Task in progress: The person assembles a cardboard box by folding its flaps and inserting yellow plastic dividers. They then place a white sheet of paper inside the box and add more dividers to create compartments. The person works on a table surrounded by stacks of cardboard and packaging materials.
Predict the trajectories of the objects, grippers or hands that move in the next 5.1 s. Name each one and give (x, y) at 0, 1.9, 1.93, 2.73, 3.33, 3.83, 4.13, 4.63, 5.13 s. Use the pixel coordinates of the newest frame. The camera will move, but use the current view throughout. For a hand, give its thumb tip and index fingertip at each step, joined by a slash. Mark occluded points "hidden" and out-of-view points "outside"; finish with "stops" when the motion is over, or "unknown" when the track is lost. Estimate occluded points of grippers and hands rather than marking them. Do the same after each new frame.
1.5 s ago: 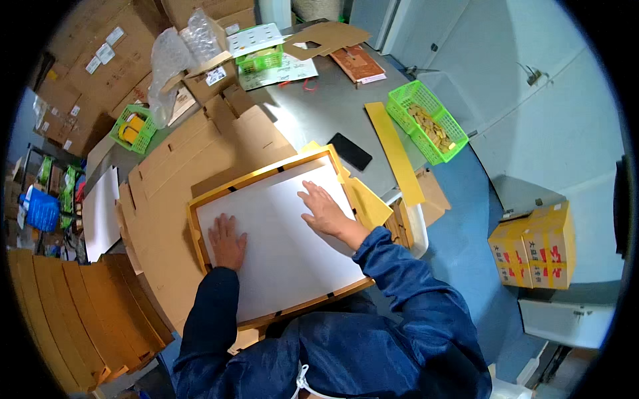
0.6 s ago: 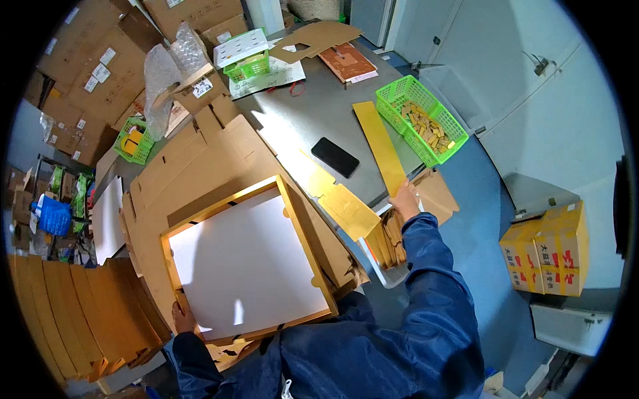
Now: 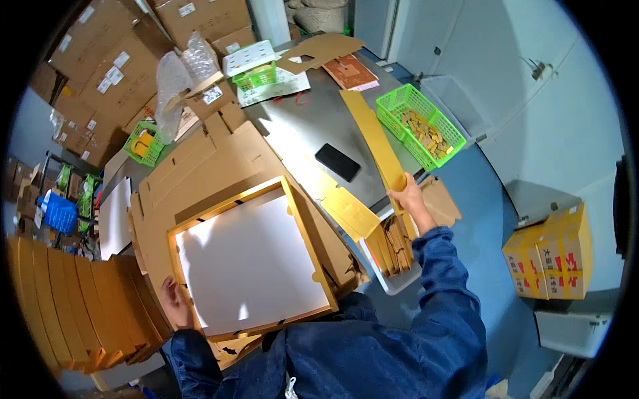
long gold divider strip: (376, 145) (248, 274) (249, 274) (284, 273) (295, 259) (289, 254) (266, 249) (190, 292) (118, 261)
left hand: (180, 285)/(174, 276) (234, 263)/(234, 258) (235, 263)/(235, 257) (259, 250)/(268, 238) (274, 243)/(285, 234) (256, 239)/(265, 227) (244, 248)/(249, 235) (196, 295)/(187, 278) (160, 311)/(153, 308)
right hand: (389, 194)/(405, 174) (311, 280)/(304, 265) (312, 281)/(304, 266) (270, 250)/(266, 246) (285, 233)/(287, 231) (453, 111)/(459, 109) (317, 219)/(305, 184) (223, 300)/(196, 273) (150, 276)/(129, 243)

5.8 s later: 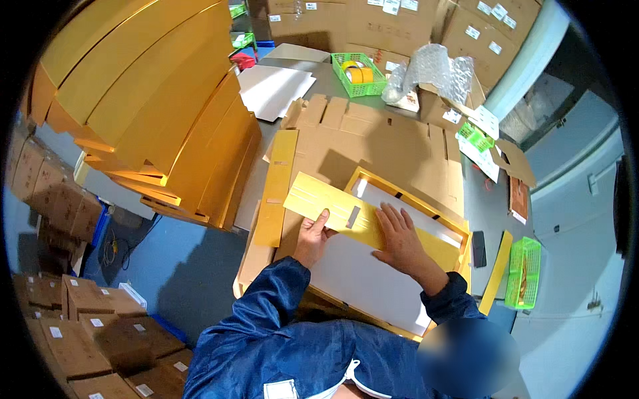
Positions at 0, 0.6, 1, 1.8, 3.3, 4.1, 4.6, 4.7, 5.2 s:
long gold divider strip: (374, 225) (402, 267) (402, 275) (391, 272) (362, 259) (406, 273) (404, 256) (398, 254) (392, 262)
left hand: (329, 213)/(337, 211) (372, 261)/(379, 251) (394, 275)/(397, 260) (368, 241)/(373, 232) (347, 249)/(350, 239) (364, 277)/(365, 271) (330, 238)/(322, 223) (325, 238)/(317, 228) (323, 238)/(316, 236)
right hand: (374, 252)/(382, 209) (388, 271)/(394, 255) (405, 291)/(408, 270) (414, 323)/(415, 281) (425, 301)/(432, 294) (376, 279)/(378, 273) (356, 233)/(360, 235) (349, 232)/(354, 232) (341, 237)/(345, 234)

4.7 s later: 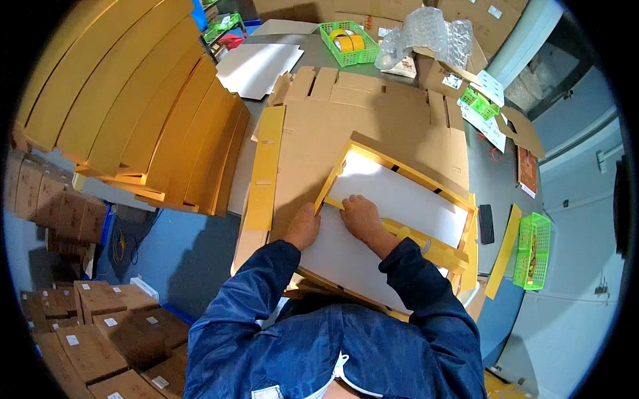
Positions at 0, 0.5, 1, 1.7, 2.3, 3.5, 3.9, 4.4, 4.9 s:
yellow cardboard box tray with white lining: (387, 227) (389, 232) (389, 233) (379, 233) (374, 231) (401, 218) (402, 226) (409, 230) (409, 230)
long gold divider strip: (399, 232) (394, 239) (393, 233) (380, 234) (370, 237) (416, 226) stops
gold strip with two slots: (265, 167) (265, 167) (265, 167) (265, 167) (265, 167) (265, 167) (263, 159) (474, 184) (507, 252)
left hand: (319, 219)/(311, 209) (317, 219)/(310, 217) (424, 260)/(433, 243) (433, 255)/(431, 252) (432, 253)/(428, 250) (264, 204)/(245, 200) (255, 186)/(244, 184) (441, 247)/(444, 240) (447, 270)/(449, 266)
right hand: (344, 212)/(349, 211) (337, 217)/(340, 214) (451, 269)/(468, 260) (437, 277)/(444, 271) (436, 273)/(443, 262) (355, 274)/(347, 250) (364, 303)/(359, 280) (446, 270)/(458, 255) (462, 261)/(478, 251)

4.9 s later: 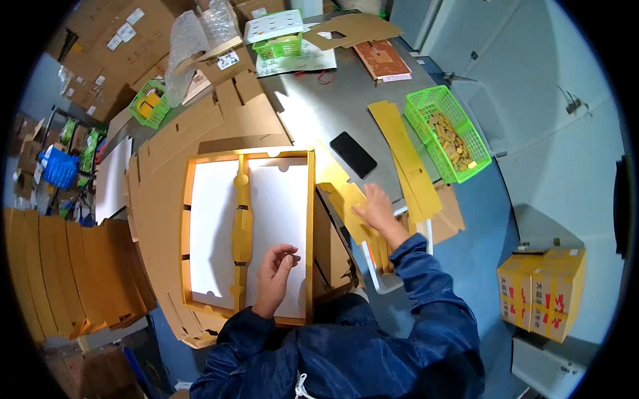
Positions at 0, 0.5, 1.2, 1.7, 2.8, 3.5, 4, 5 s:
long gold divider strip: (243, 234) (243, 234) (243, 234) (243, 234) (243, 234) (243, 234) (243, 234) (250, 219)
short gold divider strip: (345, 199) (355, 196) (286, 298) (231, 339) (204, 324) (245, 212) (242, 205) (241, 203)
left hand: (288, 256)/(292, 249) (286, 258)/(289, 251) (276, 287)/(279, 272) (214, 308)/(222, 294) (181, 310)/(166, 292) (197, 221)/(183, 210) (201, 221)/(197, 222) (256, 215)/(245, 214)
right hand: (357, 207)/(368, 183) (355, 202)/(363, 184) (295, 294)/(297, 267) (274, 342)/(267, 296) (296, 313)/(303, 306) (227, 213)/(230, 209) (219, 206)/(220, 205) (264, 206)/(272, 199)

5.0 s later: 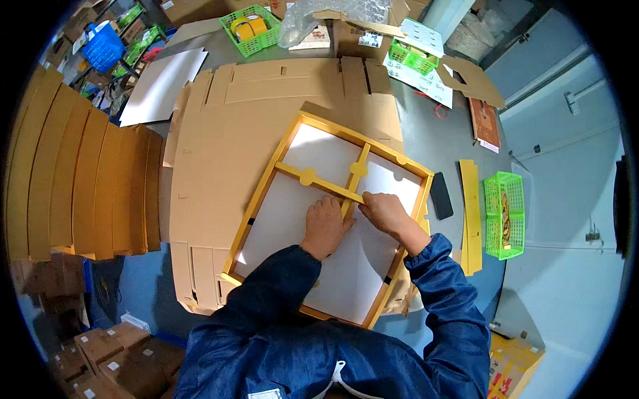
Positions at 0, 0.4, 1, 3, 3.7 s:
long gold divider strip: (342, 213) (339, 206) (323, 206) stops
short gold divider strip: (349, 196) (348, 193) (350, 195) (325, 181) (325, 181)
short gold divider strip: (424, 224) (424, 224) (424, 224) (368, 234) (319, 300)
left hand: (349, 211)/(336, 204) (345, 206)/(338, 201) (359, 207)/(352, 189) (341, 242)/(349, 231) (311, 309)/(322, 289)
right hand: (360, 207)/(369, 203) (360, 204)/(368, 204) (386, 203)/(395, 184) (407, 293)/(430, 261) (314, 331)/(329, 302)

